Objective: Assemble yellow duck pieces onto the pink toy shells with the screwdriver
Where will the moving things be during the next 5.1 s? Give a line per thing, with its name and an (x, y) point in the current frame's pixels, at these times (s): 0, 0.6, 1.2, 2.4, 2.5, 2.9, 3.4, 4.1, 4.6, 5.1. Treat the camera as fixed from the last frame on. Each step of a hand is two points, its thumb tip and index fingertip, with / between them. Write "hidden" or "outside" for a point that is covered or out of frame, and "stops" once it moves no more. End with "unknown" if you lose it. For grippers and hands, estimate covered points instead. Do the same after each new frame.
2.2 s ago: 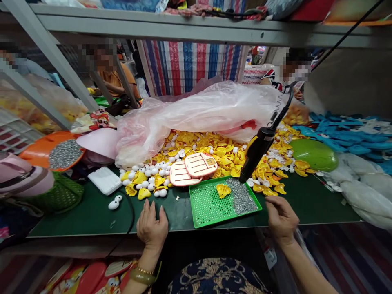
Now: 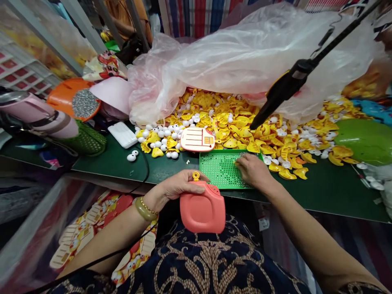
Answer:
pink and cream toy shell: (203, 209) (220, 215) (218, 213) (199, 190) (197, 194) (198, 201) (206, 204) (207, 206) (210, 203) (202, 205)
yellow duck beak piece: (231, 169) (230, 184) (233, 185) (199, 161) (197, 164) (196, 172) hidden hidden hidden hidden
yellow duck beak piece: hidden hidden hidden hidden (229, 162) (218, 170) (207, 174) (211, 176) (214, 175) (205, 176)
left hand: (206, 191)/(209, 183) (224, 199)/(223, 194) (227, 193)/(227, 190) (199, 174)/(204, 168) (196, 176)/(202, 170) (198, 183)/(201, 179) (209, 184)/(212, 178) (213, 185)/(216, 182) (213, 179)/(215, 185) (206, 180)/(208, 183)
right hand: (238, 164)/(235, 163) (236, 185)/(230, 185) (239, 191)/(233, 186) (247, 150)/(245, 151) (233, 159)/(231, 159) (221, 171)/(221, 162) (215, 179)/(207, 171) (218, 183)/(211, 174) (213, 179)/(214, 177) (204, 182)/(202, 181)

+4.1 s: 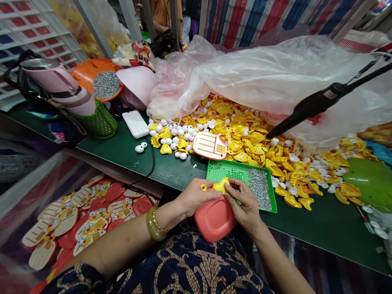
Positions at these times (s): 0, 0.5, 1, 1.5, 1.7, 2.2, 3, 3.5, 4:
pink and cream toy shell: (215, 217) (217, 215) (208, 215) (166, 212) (174, 209) (186, 198) (206, 179) (204, 180) (209, 219)
pink and cream toy shell: (210, 145) (210, 145) (210, 145) (210, 145) (214, 133) (228, 123) stops
yellow duck beak piece: (221, 185) (224, 185) (215, 185) (168, 179) (177, 178) (222, 186) (233, 203) (232, 205) (210, 202)
white toy eyes piece: hidden hidden hidden (174, 156) (186, 158) (240, 168) (236, 195) (233, 196) (218, 196)
left hand: (225, 196)/(225, 193) (224, 190)/(223, 196) (217, 189)/(217, 193) (167, 187)/(171, 187) (179, 185)/(182, 183) (215, 192)/(229, 175) (220, 200)/(239, 184) (219, 201)/(233, 188) (213, 211)/(214, 209)
right hand: (227, 194)/(223, 184) (223, 190)/(223, 187) (214, 190)/(211, 189) (177, 162)/(175, 158) (194, 143)/(190, 140) (244, 167)/(237, 163) (241, 193)/(228, 183) (239, 198)/(230, 192) (225, 207)/(226, 192)

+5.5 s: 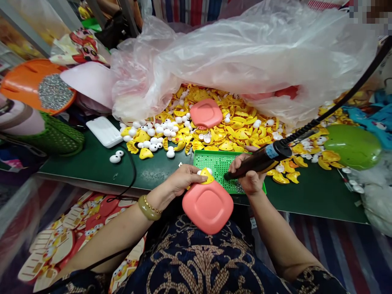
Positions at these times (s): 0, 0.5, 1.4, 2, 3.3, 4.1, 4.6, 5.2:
black electric screwdriver: (260, 160) (257, 162) (268, 177) (248, 166) (264, 167) (262, 165) (251, 160) (282, 148)
left hand: (209, 180)/(207, 181) (209, 181)/(206, 182) (209, 182)/(201, 184) (209, 178)/(202, 181) (212, 181)/(206, 182) (212, 182)/(204, 185) (212, 181)/(199, 184) (207, 177)/(198, 180)
right hand: (249, 173)/(248, 150) (244, 176)/(244, 151) (262, 208)/(240, 147) (246, 197)/(231, 150) (257, 180)/(257, 153) (250, 190)/(247, 145) (239, 181)/(237, 142) (276, 157)/(260, 130)

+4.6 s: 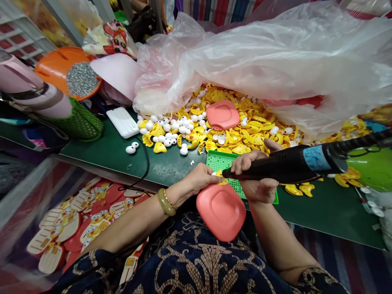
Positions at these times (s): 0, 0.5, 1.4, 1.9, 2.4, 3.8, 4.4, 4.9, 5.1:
pink and cream toy shell: (221, 211) (218, 210) (142, 206) stops
pink and cream toy shell: (222, 114) (222, 114) (224, 98) (202, 178) (176, 179) (192, 180) (209, 210) (210, 194) (213, 197)
black electric screwdriver: (285, 164) (323, 155) (308, 126) stops
right hand: (271, 184)/(267, 144) (318, 164)/(296, 134) (223, 105)/(236, 88) (217, 184)/(208, 179) (235, 172)/(231, 164) (217, 181)/(216, 167) (221, 194)/(214, 192) (227, 165)/(229, 165) (228, 172)/(226, 172)

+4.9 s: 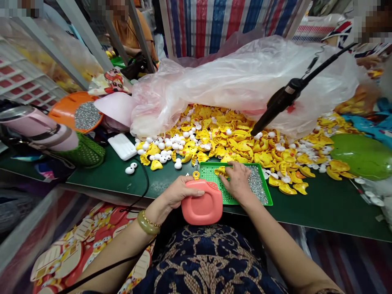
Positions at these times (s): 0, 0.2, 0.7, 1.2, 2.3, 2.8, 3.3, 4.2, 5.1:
pink and cream toy shell: (202, 203) (204, 205) (213, 220) (224, 224) (211, 218) (208, 212) (210, 212) (208, 211) (197, 212)
yellow duck beak piece: (232, 172) (230, 172) (226, 191) (236, 193) (212, 185) (208, 182) hidden hidden hidden
yellow duck beak piece: (220, 171) (220, 171) (220, 171) (220, 171) (230, 171) (225, 178) (210, 181) (214, 183) (194, 192)
left hand: (206, 194)/(204, 188) (207, 197)/(205, 190) (215, 210)/(214, 200) (225, 209)/(224, 200) (209, 201)/(215, 192) (207, 196)/(213, 188) (211, 198)/(214, 190) (215, 189)/(218, 194) (197, 198)/(202, 193)
right hand: (220, 174)/(223, 173) (219, 180)/(218, 180) (229, 196)/(228, 208) (240, 201)/(237, 210) (227, 173)/(227, 174) (224, 181)/(224, 174) (219, 186)/(214, 172) (216, 191)/(215, 188) (200, 198)/(194, 195)

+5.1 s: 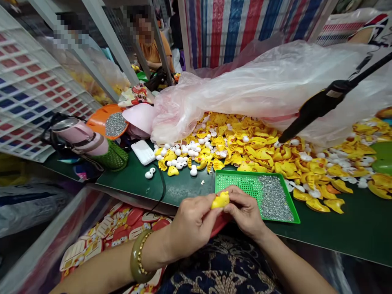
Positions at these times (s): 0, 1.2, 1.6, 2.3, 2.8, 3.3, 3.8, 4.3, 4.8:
pink and cream toy shell: (219, 222) (218, 186) (234, 185) (228, 187) (224, 189) hidden hidden hidden (212, 202)
yellow duck beak piece: (220, 201) (244, 202) (275, 222) (263, 213) (256, 210) (249, 206) (245, 206) (250, 195) (213, 173)
white toy eyes piece: hidden (247, 186) (265, 204) (262, 201) (256, 200) (251, 196) (249, 196) (254, 187) (209, 168)
left hand: (219, 207)/(224, 202) (232, 203)/(243, 187) (250, 213)/(277, 201) (245, 210)/(267, 197) (240, 206)/(265, 190) (235, 202)/(261, 188) (237, 203)/(257, 192) (249, 201)/(259, 188) (212, 181)/(212, 177)
right hand: (222, 207)/(216, 203) (255, 186)/(241, 180) (269, 207)/(263, 191) (264, 203)/(256, 193) (258, 200)/(250, 192) (254, 197)/(248, 187) (252, 196)/(243, 186) (253, 201)/(252, 174) unknown

